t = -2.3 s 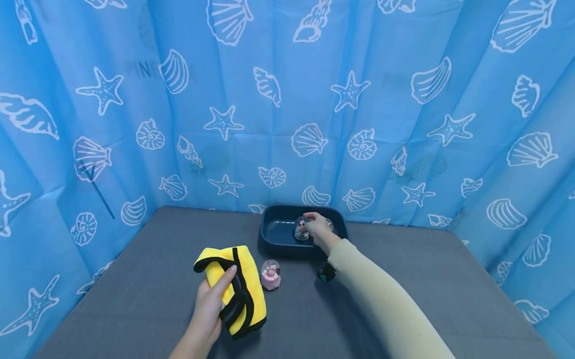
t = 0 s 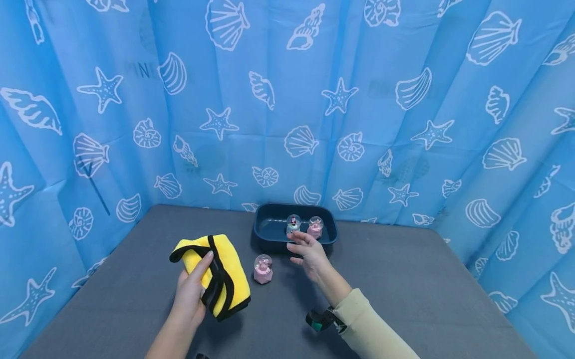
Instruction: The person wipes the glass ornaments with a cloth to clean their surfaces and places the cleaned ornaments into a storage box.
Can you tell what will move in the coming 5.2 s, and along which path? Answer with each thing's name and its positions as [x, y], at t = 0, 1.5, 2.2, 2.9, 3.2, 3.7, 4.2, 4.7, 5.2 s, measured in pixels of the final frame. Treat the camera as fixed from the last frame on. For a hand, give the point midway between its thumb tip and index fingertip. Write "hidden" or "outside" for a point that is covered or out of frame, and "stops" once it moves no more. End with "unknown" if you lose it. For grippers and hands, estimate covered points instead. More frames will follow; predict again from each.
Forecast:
yellow cloth with black trim: [216, 273] [217, 273] [219, 274] [220, 274] [220, 274] [223, 272] [229, 260] [234, 256] [241, 259]
snow globe with pink base: [262, 269] [263, 268] [263, 268] [270, 270] [270, 268] [273, 260] [271, 253] [265, 255] [260, 258]
left hand: [214, 250] [216, 250] [217, 250] [217, 250] [219, 250] [221, 249] [218, 245] [230, 243] [252, 252]
right hand: [296, 239] [268, 272] [268, 273] [275, 274] [275, 274] [276, 265] [275, 257] [267, 258] [259, 261]

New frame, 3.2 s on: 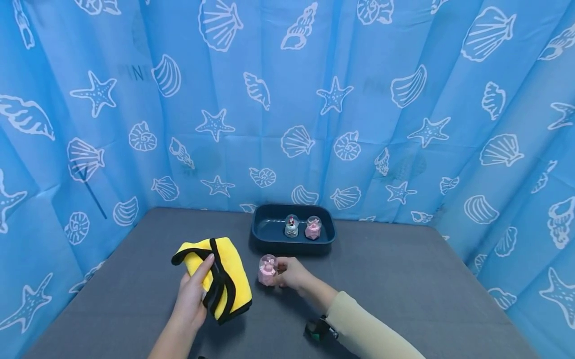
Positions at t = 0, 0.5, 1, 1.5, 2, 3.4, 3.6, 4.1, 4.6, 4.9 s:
yellow cloth with black trim: [217, 276] [221, 273] [226, 261] [231, 257] [239, 260] [238, 262] [239, 261] [237, 265] [230, 272] [233, 269]
snow globe with pink base: [268, 269] [271, 260] [268, 253] [262, 256] [257, 259] [258, 264] [261, 264] [255, 267] [250, 261] [252, 269]
left hand: [216, 252] [218, 251] [215, 247] [227, 245] [249, 253] [246, 247] [254, 250] [242, 245] [234, 248] [238, 248]
right hand: [273, 275] [274, 266] [273, 258] [264, 259] [256, 262] [263, 254] [264, 256] [259, 258] [253, 263] [250, 267]

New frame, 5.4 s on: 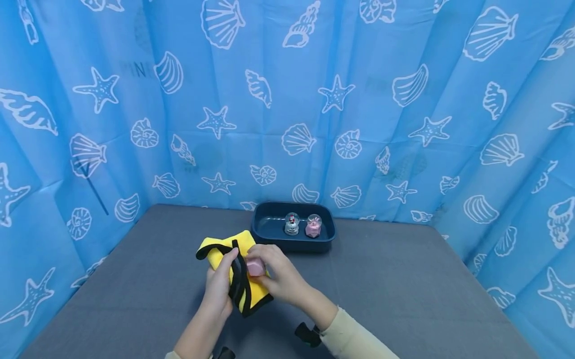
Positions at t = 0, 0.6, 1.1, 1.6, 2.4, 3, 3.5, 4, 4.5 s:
yellow cloth with black trim: [235, 267] [236, 278] [239, 274] [239, 278] [251, 281] [248, 283] [244, 283] [244, 280] [249, 281]
snow globe with pink base: [254, 267] [255, 267] [259, 259] [262, 266] [271, 263] [263, 276] [260, 273] [263, 266] [269, 267]
left hand: [239, 248] [238, 249] [243, 250] [243, 249] [260, 258] [254, 256] [248, 253] [246, 251] [257, 258]
right hand: [254, 268] [258, 263] [263, 256] [269, 257] [270, 263] [264, 270] [270, 262] stops

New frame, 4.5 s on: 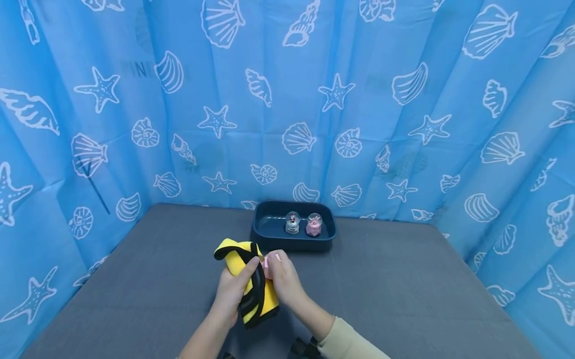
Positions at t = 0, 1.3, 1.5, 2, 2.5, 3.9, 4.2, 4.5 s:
yellow cloth with black trim: [250, 279] [248, 278] [241, 276] [243, 277] [237, 277] [243, 272] [249, 275] [249, 274]
snow globe with pink base: [270, 265] [270, 261] [264, 261] [271, 270] [265, 280] [266, 256] stops
left hand: [257, 257] [258, 260] [250, 255] [259, 257] [249, 257] [246, 250] [252, 253] [253, 253]
right hand: [273, 257] [276, 255] [271, 256] [263, 271] [260, 274] [274, 248] [270, 259] [265, 253]

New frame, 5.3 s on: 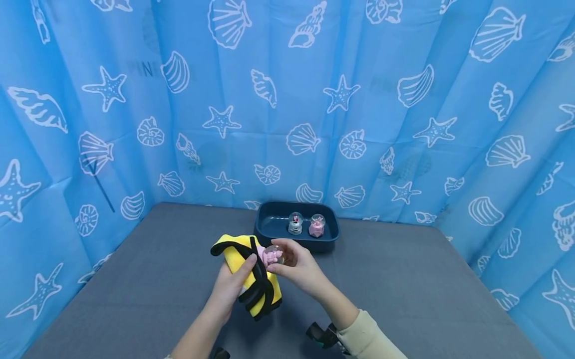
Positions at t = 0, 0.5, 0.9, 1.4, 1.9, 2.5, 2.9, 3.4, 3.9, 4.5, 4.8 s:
yellow cloth with black trim: [249, 272] [248, 272] [247, 269] [247, 269] [246, 267] [253, 262] [258, 243] [284, 243] [288, 240] [288, 246] [286, 248]
snow globe with pink base: [270, 256] [269, 256] [269, 255] [269, 256] [268, 257] [272, 248] [279, 234] [303, 229] [307, 232] stops
left hand: [256, 254] [251, 253] [251, 254] [254, 253] [249, 252] [258, 246] [266, 231] [290, 226] [292, 227] [296, 233] [292, 233]
right hand: [274, 255] [275, 251] [275, 247] [271, 252] [277, 249] [278, 243] [283, 231] [304, 225] [314, 225] [309, 225] [309, 226]

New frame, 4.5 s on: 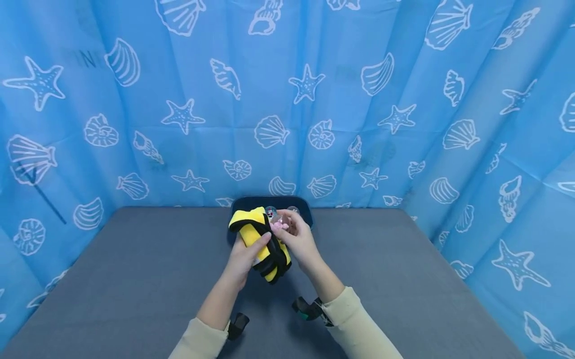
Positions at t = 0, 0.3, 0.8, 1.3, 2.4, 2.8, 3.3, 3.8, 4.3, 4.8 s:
yellow cloth with black trim: [260, 242] [257, 244] [257, 241] [253, 240] [252, 248] [247, 244] [248, 247] [246, 250] [227, 251] [210, 257]
snow globe with pink base: [279, 224] [277, 228] [277, 226] [272, 231] [274, 235] [274, 234] [275, 231] [270, 231] [263, 225] [257, 218]
left hand: [268, 229] [263, 229] [262, 228] [259, 230] [261, 231] [255, 229] [253, 230] [248, 231] [220, 229] [203, 233]
right hand: [279, 220] [279, 221] [282, 220] [275, 222] [281, 225] [287, 225] [285, 222] [282, 221] [274, 212] [266, 206]

